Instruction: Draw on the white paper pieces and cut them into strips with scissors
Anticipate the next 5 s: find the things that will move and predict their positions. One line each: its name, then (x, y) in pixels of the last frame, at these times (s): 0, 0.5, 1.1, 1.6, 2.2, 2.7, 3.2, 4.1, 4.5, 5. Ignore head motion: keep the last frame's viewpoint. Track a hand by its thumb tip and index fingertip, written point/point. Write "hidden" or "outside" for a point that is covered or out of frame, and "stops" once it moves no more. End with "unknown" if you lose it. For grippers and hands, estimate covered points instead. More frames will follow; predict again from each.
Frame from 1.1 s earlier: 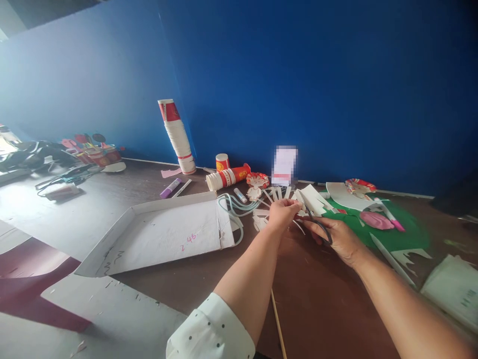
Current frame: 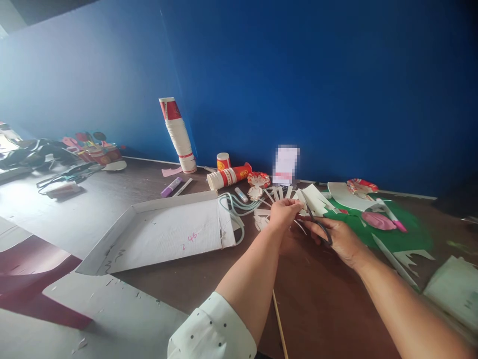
black-handled scissors: (314, 221) (358, 200) (345, 207) (345, 208) (340, 208) (343, 207) (358, 207) (352, 207) (350, 207) (355, 182)
white paper piece with notched edge: (307, 200) (305, 196) (343, 208) (346, 210) (337, 210) (337, 210) (338, 212) (345, 223) (348, 229) (333, 215)
left hand: (304, 203)/(301, 206) (295, 200)/(294, 202) (331, 221)/(320, 222) (333, 219)/(322, 221) (322, 216)/(313, 216) (314, 216)/(316, 216) (316, 217)/(316, 218) (320, 230)/(318, 230) (313, 205)/(309, 219) (312, 217)/(310, 217)
right hand: (302, 221)/(298, 221) (328, 208)/(334, 202) (324, 209)/(323, 207) (324, 210)/(325, 208) (319, 214)/(322, 209) (321, 211)/(323, 208) (334, 203)/(337, 198) unknown

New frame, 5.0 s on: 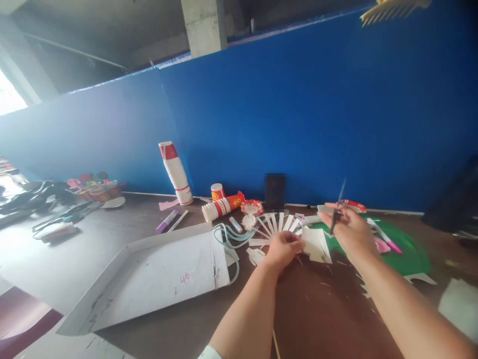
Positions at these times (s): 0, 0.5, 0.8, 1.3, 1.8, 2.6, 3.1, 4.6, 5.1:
black-handled scissors: (337, 207) (277, 201) (275, 198) (301, 178) (339, 229) (333, 226) (334, 224) (317, 245) (316, 245)
white paper piece with notched edge: (316, 245) (316, 245) (316, 245) (316, 245) (307, 232) (319, 232) (315, 231) (295, 224) (298, 226)
left hand: (305, 245)/(303, 245) (311, 256)/(313, 255) (310, 257)/(313, 255) (308, 251)/(306, 250) (298, 233)/(291, 231) (306, 241)/(300, 238) (306, 235)/(300, 239) (293, 231)/(289, 233) (294, 226)/(288, 231)
right hand: (317, 213)/(320, 204) (287, 204)/(270, 195) (287, 199)/(272, 190) (291, 184)/(292, 173) (316, 222)/(322, 215) (316, 229)/(319, 221) (313, 227)/(319, 218) (312, 255)/(318, 259) (316, 258)/(323, 263)

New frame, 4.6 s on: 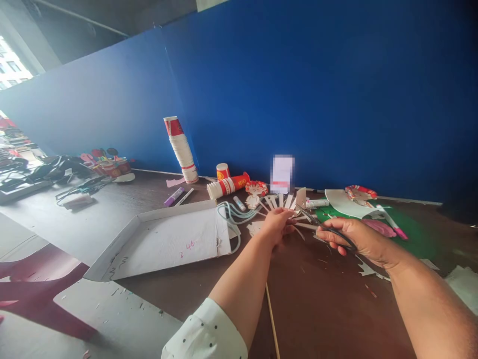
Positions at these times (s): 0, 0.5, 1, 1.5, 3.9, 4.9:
black-handled scissors: (320, 225) (320, 225) (319, 226) (318, 226) hidden (337, 211)
white paper piece with notched edge: (300, 201) (303, 204) (306, 211) (305, 210) (301, 205) (312, 208)
right hand: (313, 233)/(319, 238) (317, 236)/(324, 242) (315, 240)/(329, 244) (313, 242)/(325, 245) unknown

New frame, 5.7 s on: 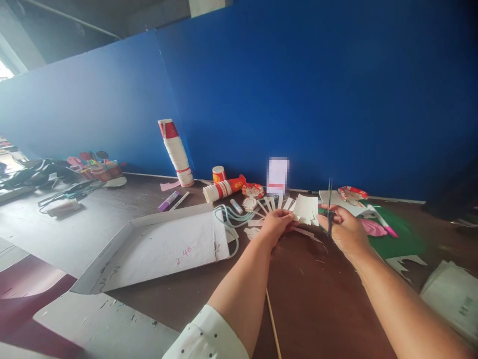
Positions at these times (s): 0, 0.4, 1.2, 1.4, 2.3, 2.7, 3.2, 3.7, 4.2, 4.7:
black-handled scissors: (329, 209) (330, 209) (330, 208) (330, 208) (335, 206) (315, 220) (341, 204) (326, 213) (319, 214) (334, 210)
white paper piece with notched edge: (306, 209) (306, 209) (312, 213) (311, 214) (308, 214) (303, 208) (304, 210) (312, 238) (302, 229) (313, 215)
left hand: (297, 215)/(293, 216) (299, 216)/(294, 216) (304, 218)/(298, 221) (301, 218)/(298, 220) (300, 216)/(294, 217) (295, 211)/(290, 213) (292, 211)/(290, 214) (301, 233)/(303, 228) (302, 216)/(299, 212) (299, 204)/(297, 206)
right hand: (314, 216)/(317, 207) (314, 216)/(318, 208) (313, 214)/(320, 208) (313, 215)/(320, 210) (315, 211)/(322, 207) (304, 229)/(313, 229) (320, 208)/(326, 206) (311, 222)/(312, 208) (308, 225)/(306, 211) (315, 213)/(319, 205)

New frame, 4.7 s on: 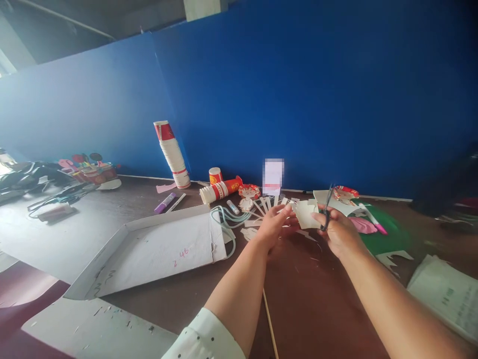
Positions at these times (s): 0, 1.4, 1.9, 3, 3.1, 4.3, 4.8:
black-handled scissors: (327, 208) (305, 218) stops
white paper piece with notched edge: (307, 214) (289, 203) (288, 204) stops
left hand: (294, 204)/(291, 206) (291, 207)/(287, 212) (288, 206)/(285, 213) (292, 211)/(284, 202) stops
right hand: (309, 212)/(313, 204) (296, 222)/(301, 230) (297, 224)/(294, 221) (294, 227)/(290, 225) stops

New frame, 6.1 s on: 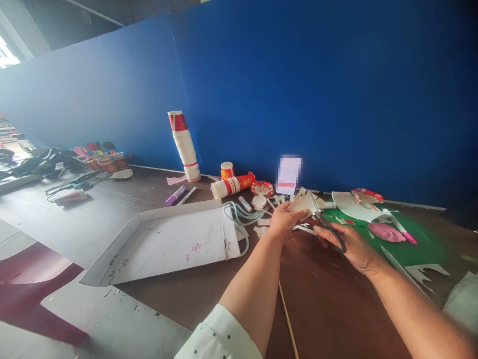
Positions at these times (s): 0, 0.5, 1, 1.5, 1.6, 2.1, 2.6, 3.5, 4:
right hand: (314, 226)/(320, 241) (314, 226)/(321, 240) (313, 225)/(316, 236) (313, 226)/(318, 238) (313, 226)/(314, 235) (314, 227)/(308, 226) stops

